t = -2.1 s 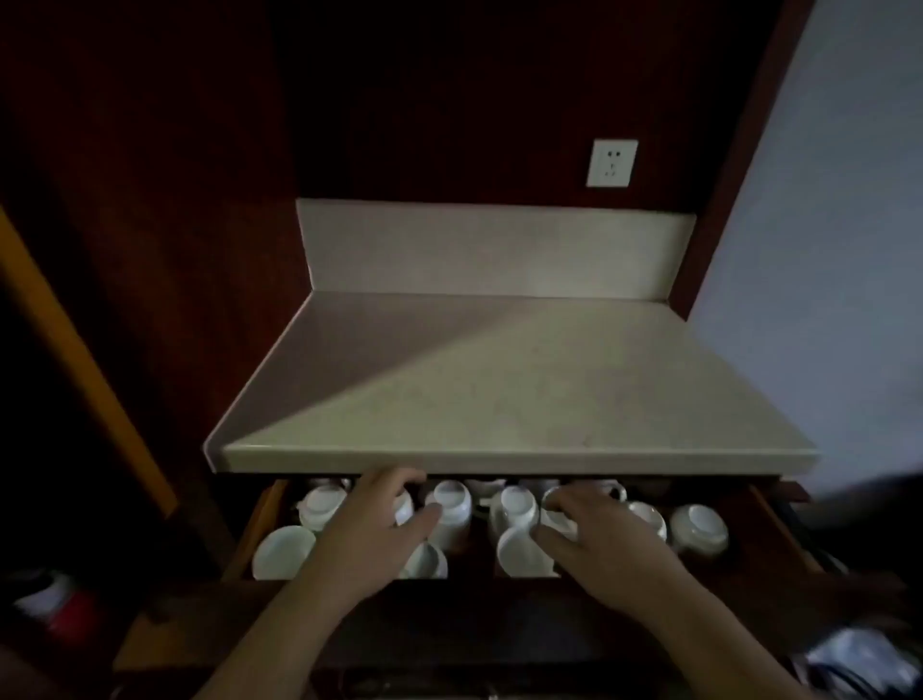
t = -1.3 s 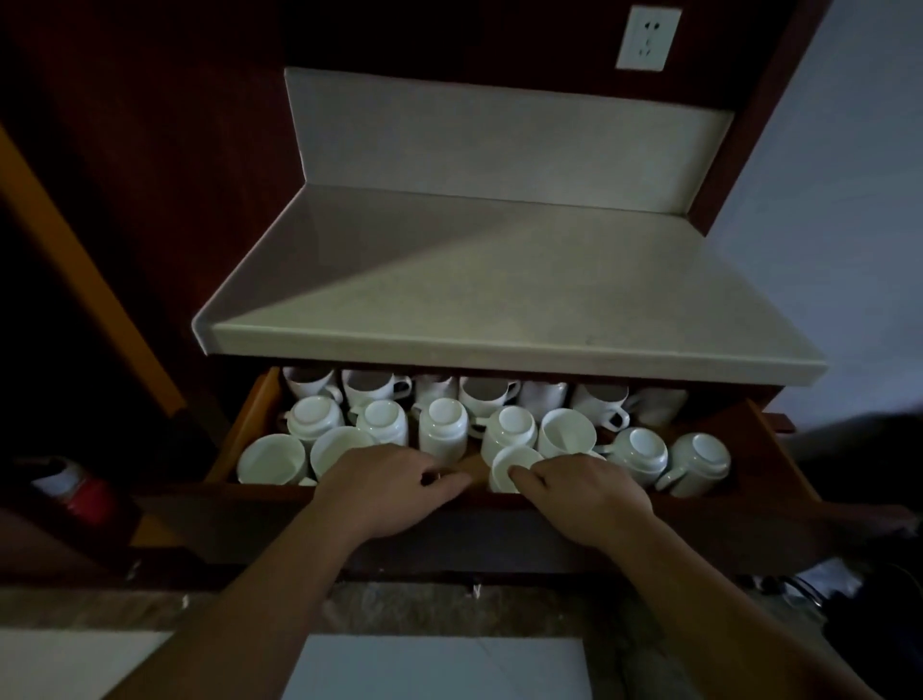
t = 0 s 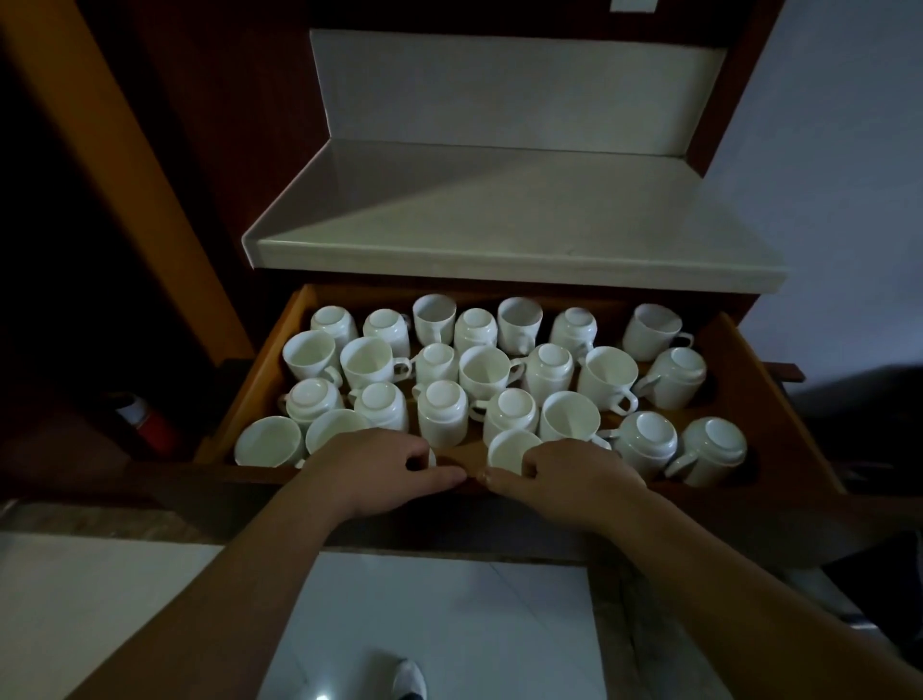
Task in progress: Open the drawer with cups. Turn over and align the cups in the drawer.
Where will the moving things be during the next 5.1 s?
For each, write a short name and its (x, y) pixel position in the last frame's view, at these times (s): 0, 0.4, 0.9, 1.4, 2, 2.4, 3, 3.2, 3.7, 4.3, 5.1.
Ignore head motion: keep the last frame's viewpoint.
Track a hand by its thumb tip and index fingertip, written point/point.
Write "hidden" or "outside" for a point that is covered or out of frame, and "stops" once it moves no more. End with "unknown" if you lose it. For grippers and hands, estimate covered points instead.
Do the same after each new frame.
wooden drawer: (505, 404) (511, 408) (513, 423) stops
white cup: (333, 325) (333, 325) (333, 325) (329, 318) (349, 334) (352, 340) (347, 320) (339, 300) (354, 295) (340, 313) (339, 313)
left hand: (468, 470)/(416, 482) (458, 472)/(411, 488) (353, 341)/(346, 336) (372, 312)/(360, 302) (395, 338)/(381, 329) (394, 343)/(383, 337) (349, 307)/(350, 290) (325, 274)/(328, 266) (342, 309)/(347, 262) (350, 329)/(334, 286) (354, 329)/(340, 292)
right hand: (479, 473)/(532, 496) (476, 479)/(524, 505) (446, 371)/(462, 371) (412, 327)/(423, 307) (432, 336)/(424, 318) (435, 346)/(429, 334) (374, 321)/(383, 300) (347, 321)/(367, 275) (332, 296)/(365, 282) (396, 345)/(392, 310) (388, 344)/(385, 302)

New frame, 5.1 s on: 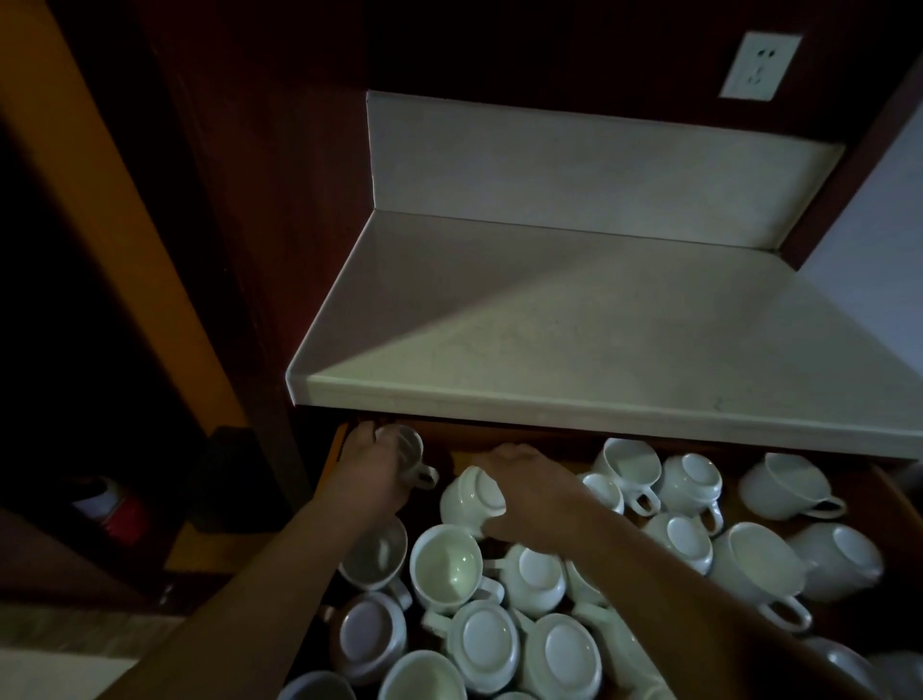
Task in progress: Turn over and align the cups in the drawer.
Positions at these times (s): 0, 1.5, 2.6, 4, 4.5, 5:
white cup: (399, 455) (397, 460) (382, 444) (380, 452) stops
white cup: (473, 499) (469, 465) (439, 451) stops
white cup: (546, 482) (546, 482) (546, 482) (520, 493) (526, 495) (511, 502)
white cup: (600, 494) (600, 494) (600, 494) (600, 494) (597, 501) (631, 524)
left hand: (422, 482)/(400, 424) (396, 481)/(395, 469) (371, 470)/(384, 468) (450, 476)/(460, 458) (538, 518)/(548, 499) (511, 567)/(530, 531)
right hand: (480, 523)/(468, 453) (446, 491)/(487, 445) (440, 470)/(456, 447) (509, 512)/(524, 460) (576, 503)/(582, 474) (583, 529)/(577, 485)

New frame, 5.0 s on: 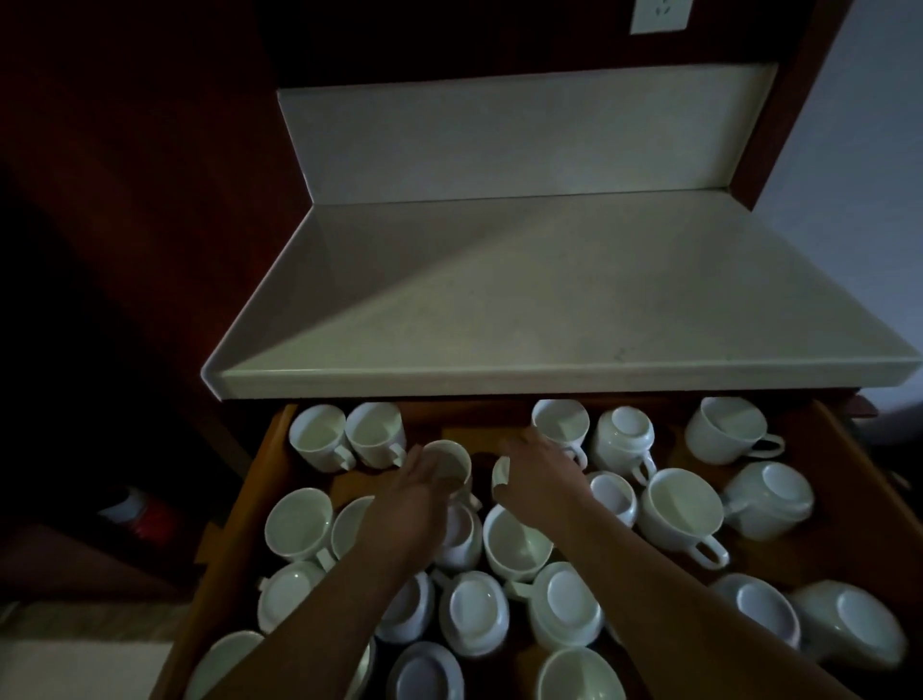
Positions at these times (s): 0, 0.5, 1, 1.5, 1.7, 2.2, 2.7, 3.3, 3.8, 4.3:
white cup: (447, 471) (451, 473) (449, 488) (449, 488) (449, 488) (449, 470) (445, 466) (434, 430) (430, 428) (426, 428)
white cup: (512, 478) (511, 455) (488, 433) (480, 459) (493, 452) (527, 452) (501, 454) (488, 442) (483, 429) (483, 429)
left hand: (437, 530)/(457, 496) (482, 476)/(472, 440) (508, 456)/(485, 460) (488, 403)/(483, 455) (493, 413)/(494, 458) (440, 485)/(444, 479) (433, 485)/(428, 486) (417, 444)/(432, 440) (419, 442)/(432, 430) (320, 458)/(333, 431)
right hand: (502, 489)/(501, 449) (510, 473)/(504, 411) (513, 450)/(504, 369) (482, 496)/(475, 381) (494, 495)/(497, 387) (502, 482)/(534, 432) (476, 484)/(513, 419) (462, 465)/(509, 409) (475, 444)/(507, 408) (474, 445)/(507, 405)

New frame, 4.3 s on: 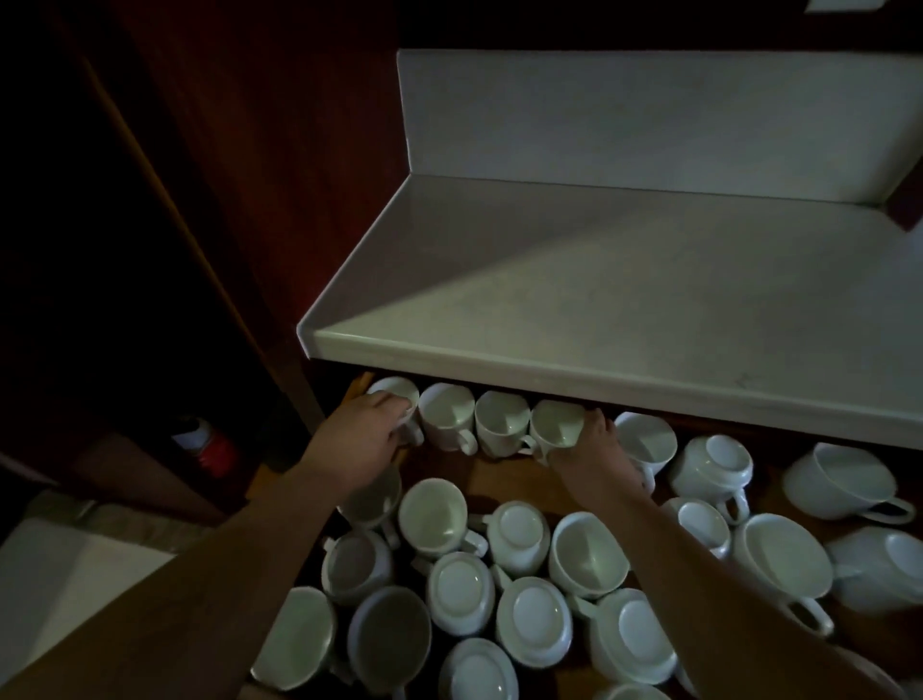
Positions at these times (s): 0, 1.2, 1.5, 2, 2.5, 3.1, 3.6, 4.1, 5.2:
white cup: (643, 443) (643, 443) (635, 446) (614, 440) (620, 441) (626, 438) (634, 434) stops
white cup: (711, 471) (711, 471) (711, 471) (711, 471) (711, 471) (704, 468) (737, 470) (747, 472) (733, 465)
white cup: (839, 482) (839, 482) (839, 482) (839, 482) (839, 482) (839, 482) (839, 482) (839, 482) (788, 465)
left hand: (395, 430)/(409, 405) (467, 445)/(470, 427) (558, 454)/(569, 440) (555, 447)/(564, 436) (570, 448)/(576, 432) (622, 460)/(639, 449) (757, 498)/(736, 429) (769, 519)/(756, 422) (714, 497)/(720, 482)
right hand: (551, 447)/(590, 411) (567, 445)/(579, 423) (649, 462)/(646, 441) (641, 459)/(631, 448) (654, 467)/(648, 444) (707, 483)/(747, 444) (762, 463)/(770, 485) (784, 450)/(764, 476) (797, 487)/(830, 459)

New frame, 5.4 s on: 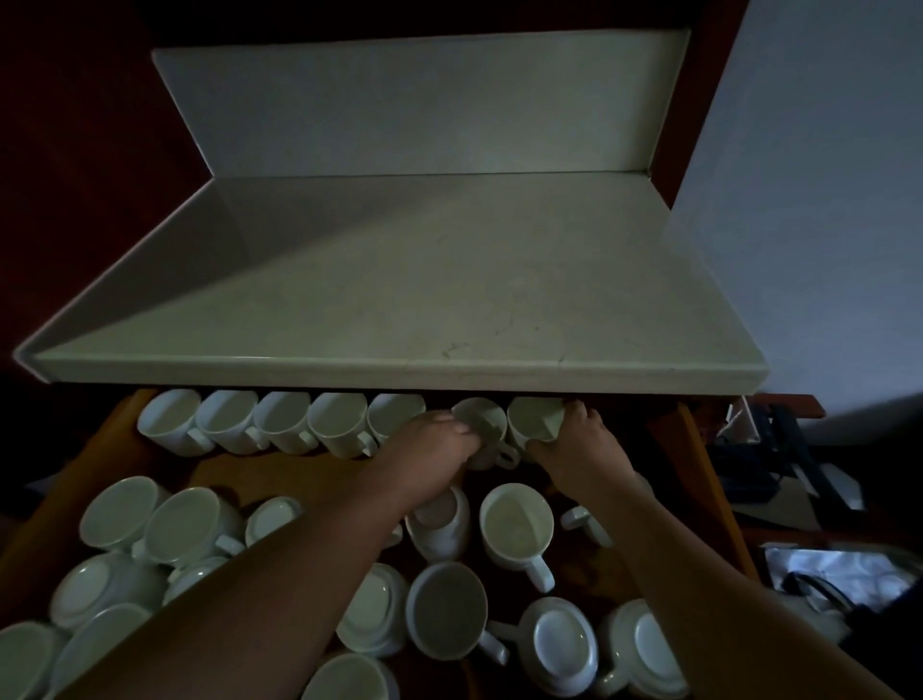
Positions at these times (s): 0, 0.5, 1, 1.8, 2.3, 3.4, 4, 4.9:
white cup: (480, 430) (457, 427) (452, 426) (449, 428) (455, 425) stops
white cup: (537, 424) (536, 428) (534, 425) (524, 425) (522, 427) (514, 428) stops
white cup: (123, 514) (123, 514) (123, 514) (123, 514) (123, 514) (127, 513) (152, 514) (159, 473)
white cup: (189, 525) (189, 525) (189, 525) (189, 525) (189, 525) (189, 525) (189, 521) (214, 518)
left hand: (453, 464)/(460, 460) (428, 447)/(444, 409) (382, 445)/(408, 426) (355, 444)/(375, 400) (438, 450)/(456, 418) (105, 491)/(111, 451) (126, 535)/(146, 470) (115, 506)/(142, 483)
right hand: (529, 440)/(566, 407) (543, 444)/(566, 406) (467, 461)/(469, 437) (507, 441)/(520, 422) (527, 442)/(551, 423) (238, 482)/(268, 482) (128, 550)/(196, 480) (173, 549)/(227, 473)

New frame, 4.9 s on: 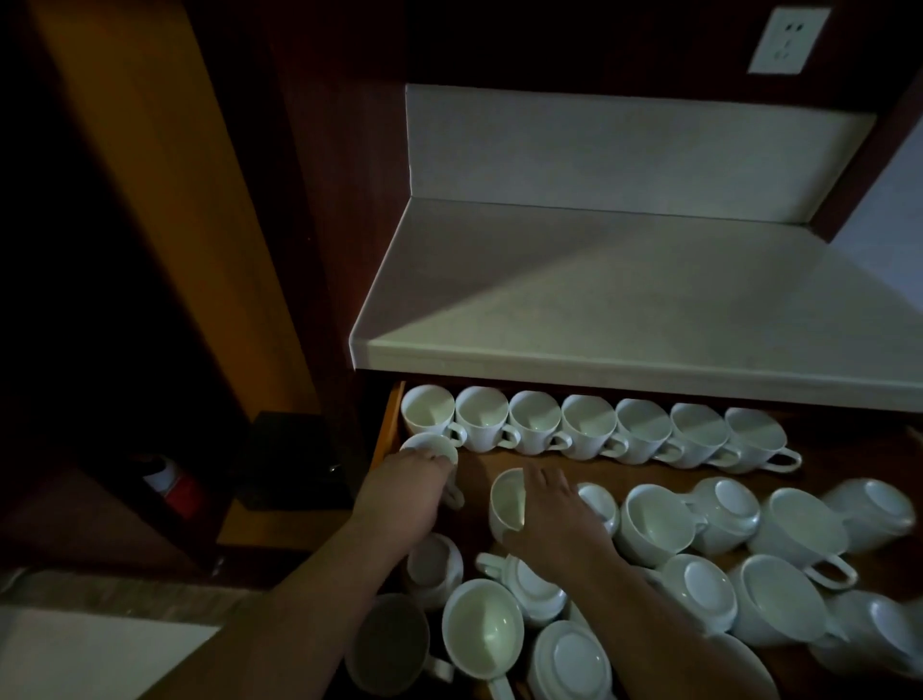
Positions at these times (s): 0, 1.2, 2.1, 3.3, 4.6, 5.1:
white cup: (515, 504) (484, 458) (490, 456) (498, 453) stops
white cup: (596, 509) (596, 509) (579, 520) (588, 463) (556, 475) (555, 464)
white cup: (656, 522) (656, 522) (656, 522) (655, 522) (622, 490) (606, 473)
left hand: (429, 487)/(445, 468) (427, 475)/(445, 464) (496, 486)/(506, 466) (587, 493)/(585, 419) (537, 497)/(548, 493) (539, 489)/(549, 486)
right hand: (499, 529)/(526, 462) (476, 486)/(502, 444) (586, 545)/(581, 491) (651, 550)/(650, 477) (628, 518)/(640, 447) (606, 494)/(630, 438)

